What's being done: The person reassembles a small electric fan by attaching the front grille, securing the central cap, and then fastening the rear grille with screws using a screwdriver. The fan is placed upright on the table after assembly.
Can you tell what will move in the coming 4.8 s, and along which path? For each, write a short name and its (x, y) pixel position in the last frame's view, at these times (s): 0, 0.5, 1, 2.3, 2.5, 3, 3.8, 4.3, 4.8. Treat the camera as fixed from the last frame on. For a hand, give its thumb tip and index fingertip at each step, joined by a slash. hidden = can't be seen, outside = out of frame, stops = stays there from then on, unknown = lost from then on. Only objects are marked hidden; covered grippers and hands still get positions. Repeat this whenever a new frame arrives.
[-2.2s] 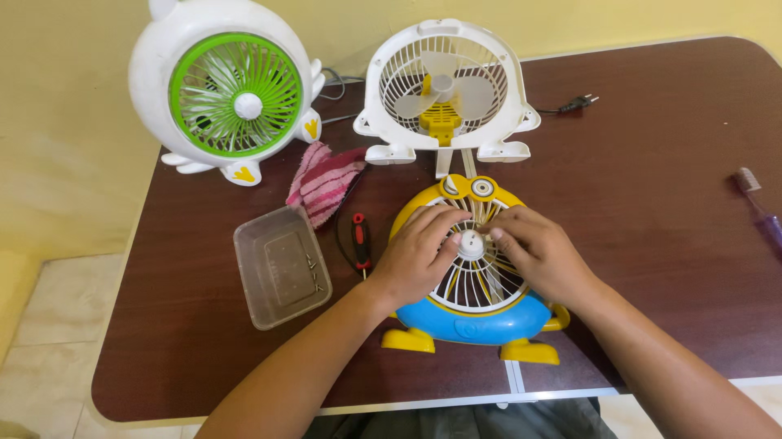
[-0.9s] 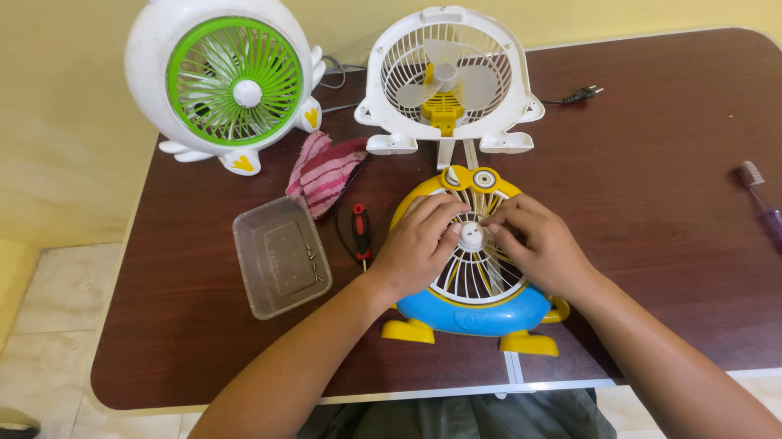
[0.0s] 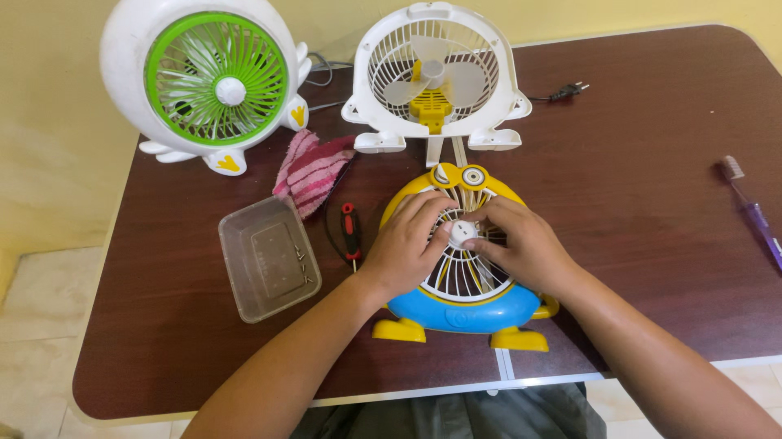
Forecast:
left hand: (448, 225)/(451, 204) (450, 224)/(453, 206) (452, 227)/(453, 207) (452, 224)/(452, 203) (441, 222)/(447, 205) (444, 230)/(448, 208) (427, 233)/(449, 198) stops
right hand: (467, 248)/(469, 219) (465, 247)/(473, 216) (477, 228)/(477, 208) (492, 192)/(486, 200) (469, 232)/(459, 210) (466, 251)/(462, 217) (461, 253)/(465, 219) (463, 251)/(469, 221) (468, 254)/(465, 223)

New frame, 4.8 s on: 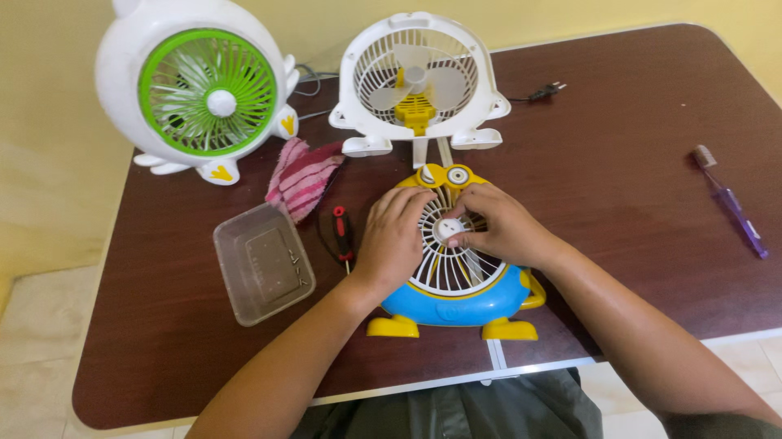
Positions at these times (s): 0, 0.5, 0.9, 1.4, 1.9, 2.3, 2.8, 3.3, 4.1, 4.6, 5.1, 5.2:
left hand: (411, 226)/(430, 194) (413, 225)/(432, 192) (413, 225)/(431, 192) (415, 224)/(432, 191) (415, 229)/(433, 195) (415, 229)/(433, 196) (414, 229)/(431, 197) (413, 230)/(429, 196) (413, 222)/(425, 192) (387, 214)/(367, 190) (391, 214)/(374, 223) (393, 214)/(375, 223)
right hand: (452, 247)/(447, 218) (449, 246)/(448, 217) (451, 244)/(444, 215) (452, 247)/(437, 218) (453, 251)/(441, 220) (455, 252)/(439, 221) (454, 252)/(439, 222) (454, 250)/(437, 220) (456, 229)/(451, 213) (494, 193)/(496, 185) (487, 198)/(501, 188) (490, 197)/(504, 191)

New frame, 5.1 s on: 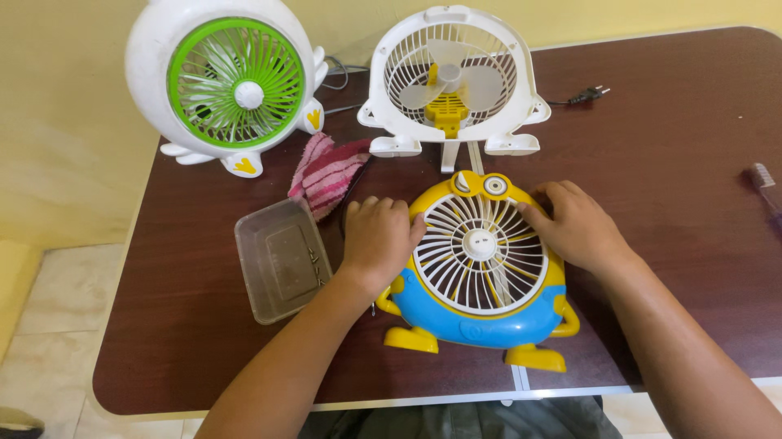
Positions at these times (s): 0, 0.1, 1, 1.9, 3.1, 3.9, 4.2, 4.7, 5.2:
yellow and blue fan front grille: (480, 268) (480, 270) (502, 267) (537, 258) (541, 251) stops
clear plastic container with screws: (282, 260) (282, 260) (282, 260) (282, 260) (266, 258) (222, 267) (195, 265) (201, 272) (201, 272)
red and black screwdriver: (373, 310) (373, 310) (373, 310) (373, 310) (373, 310) (282, 263) (256, 264) (252, 229) hidden
pink striped cloth: (328, 172) (328, 172) (328, 172) (328, 172) (328, 172) (328, 172) (328, 172) (328, 172) (311, 172)
left hand: (421, 217)/(402, 225) (423, 217)/(403, 225) (434, 208)/(422, 200) (467, 235)/(449, 204) (232, 261)/(198, 237) (176, 277)/(167, 249) (153, 267)/(128, 247) (288, 267)/(290, 237) (315, 196)/(309, 199)
right hand: (521, 205)/(536, 195) (525, 204)/(539, 198) (555, 179)/(536, 184) (562, 171)/(553, 176) (401, 237)/(377, 217) (317, 249)/(276, 245) (275, 259)/(249, 249) (332, 261)/(322, 249) (386, 267)/(376, 248)

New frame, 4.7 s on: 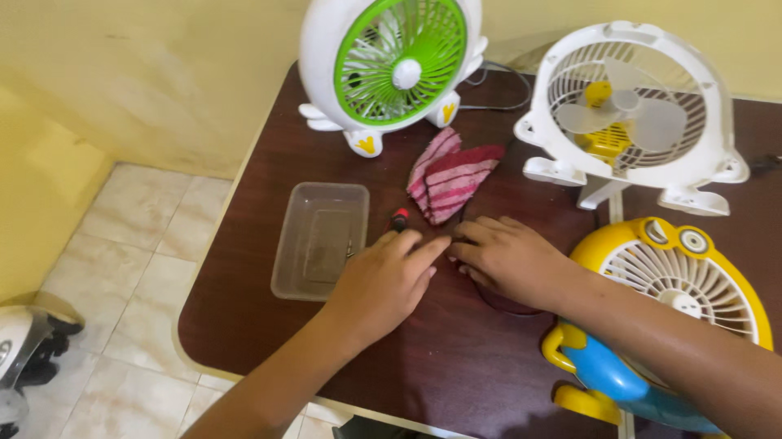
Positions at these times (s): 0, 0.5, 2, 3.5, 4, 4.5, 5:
yellow and blue fan front grille: (670, 320) (670, 320) (657, 327) (636, 115) (633, 121) (623, 122) (623, 127)
white fan rear housing with blades: (626, 115) (626, 115) (626, 115) (626, 115) (626, 115) (594, 213) (596, 219)
red and black screwdriver: (400, 221) hidden (377, 241) stops
left hand: (432, 272)/(443, 240) (444, 195)/(432, 195) (617, 339)/(587, 263) (579, 89)/(558, 66) (582, 92)/(565, 68) (572, 101)/(545, 80) (575, 109)/(559, 121)
right hand: (465, 272)/(456, 257) (533, 297)/(525, 274) (767, 371)/outside (770, 127)/outside (750, 132)/(767, 98) (741, 135)/(759, 106) (741, 142)/(722, 130)

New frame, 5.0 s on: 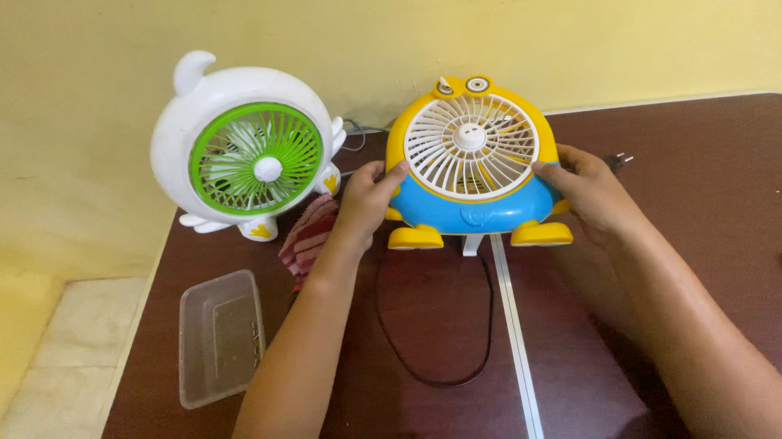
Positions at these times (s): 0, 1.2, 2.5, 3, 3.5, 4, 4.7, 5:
yellow and blue fan front grille: (473, 161) (477, 208) (486, 329) (485, 324) (487, 323) (497, 321) (505, 308) (500, 304)
white fan rear housing with blades: (472, 244) (480, 192) (489, 243) (492, 261) (491, 260) (504, 265) (504, 248) (498, 251)
left hand: (406, 162)/(406, 171) (401, 228)/(393, 198) (404, 281)/(395, 242) (419, 283)/(406, 259) (418, 292)/(397, 241) (453, 340)/(404, 262) (441, 328)/(421, 285) (441, 330)/(420, 285)
right hand: (538, 163)/(533, 153) (568, 237)/(569, 198) (556, 278)/(571, 247) (557, 266)/(570, 246) (582, 265)/(577, 236) (600, 277)/(606, 241) (599, 314)/(633, 245) (590, 294)/(624, 224)

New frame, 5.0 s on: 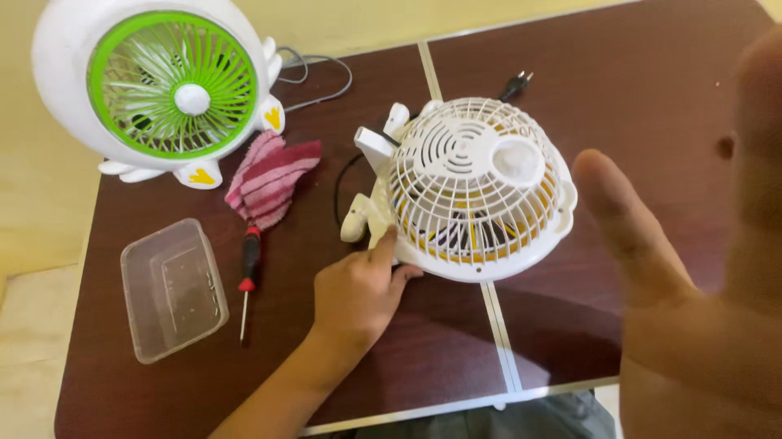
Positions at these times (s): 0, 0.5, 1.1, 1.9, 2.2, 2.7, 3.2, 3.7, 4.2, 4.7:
white fan rear housing with blades: (473, 187) (481, 194) (485, 182) (489, 187) (494, 194) stops
clear plastic container with screws: (174, 289) (174, 289) (174, 289) (174, 289) (174, 289) (174, 289) (174, 289) (174, 289) (174, 289) (198, 282)
red and black screwdriver: (249, 267) (249, 267) (249, 267) (249, 267) (249, 267) (249, 267) (249, 267) (224, 234) (89, 221) (126, 225)
left hand: (417, 270)/(392, 226) (423, 279)/(395, 227) (417, 263)/(387, 219) (419, 275)/(393, 224) (416, 278)/(389, 228) (361, 288)/(344, 276) (261, 266)/(231, 250) (225, 242)/(216, 238) (100, 216)/(112, 217) (137, 219)/(138, 214)
right hand: (571, 205)/(609, 120) (588, 154)/(627, 69) (538, 182)/(541, 101) (504, 247)/(487, 223) (502, 279)/(490, 270) (406, 333)/(401, 317) (312, 327)/(307, 313) (281, 316)/(279, 307) (227, 317)/(205, 299) (222, 327)/(207, 311)

